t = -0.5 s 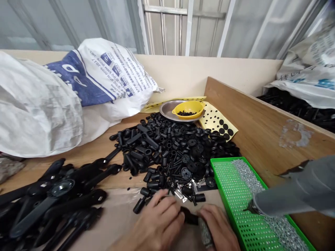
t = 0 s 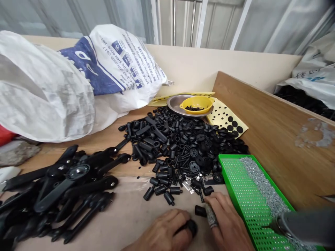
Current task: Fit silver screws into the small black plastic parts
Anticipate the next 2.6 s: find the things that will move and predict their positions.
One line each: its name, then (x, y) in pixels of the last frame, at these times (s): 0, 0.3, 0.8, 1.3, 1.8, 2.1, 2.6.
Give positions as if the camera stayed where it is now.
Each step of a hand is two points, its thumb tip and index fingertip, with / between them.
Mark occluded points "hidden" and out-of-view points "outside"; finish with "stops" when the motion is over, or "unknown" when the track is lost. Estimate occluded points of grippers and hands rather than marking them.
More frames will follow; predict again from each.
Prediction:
silver screw: hidden hidden hidden hidden hidden (213, 205) (208, 221)
left hand: (190, 236)/(192, 236) (188, 233)/(192, 233) (201, 191)/(201, 193) (205, 184)/(202, 187) (204, 189)/(208, 195) (206, 202)/(212, 211) (189, 235)/(192, 227)
right hand: (222, 223)/(207, 201) (220, 219)/(205, 198) (216, 220)/(207, 202) (226, 226)/(211, 203) (221, 220)/(213, 202) (219, 219)/(211, 204) (225, 242)/(214, 227)

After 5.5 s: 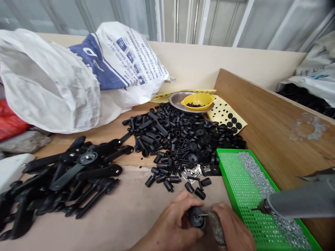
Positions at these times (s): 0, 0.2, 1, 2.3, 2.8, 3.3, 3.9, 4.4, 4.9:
round black plastic disc: (196, 217) (196, 220) (196, 210) hidden (193, 211) (198, 210) (199, 219) (202, 224) (205, 228)
silver screw: hidden (204, 215) (204, 211) hidden (193, 212) (193, 206) (195, 218) (198, 222) (202, 227)
left hand: (198, 235)/(207, 214) (194, 233)/(208, 223) (202, 229)/(200, 198) (192, 217)/(202, 202) (195, 209)/(197, 201) (197, 205)/(198, 197) (200, 218)/(199, 205) unknown

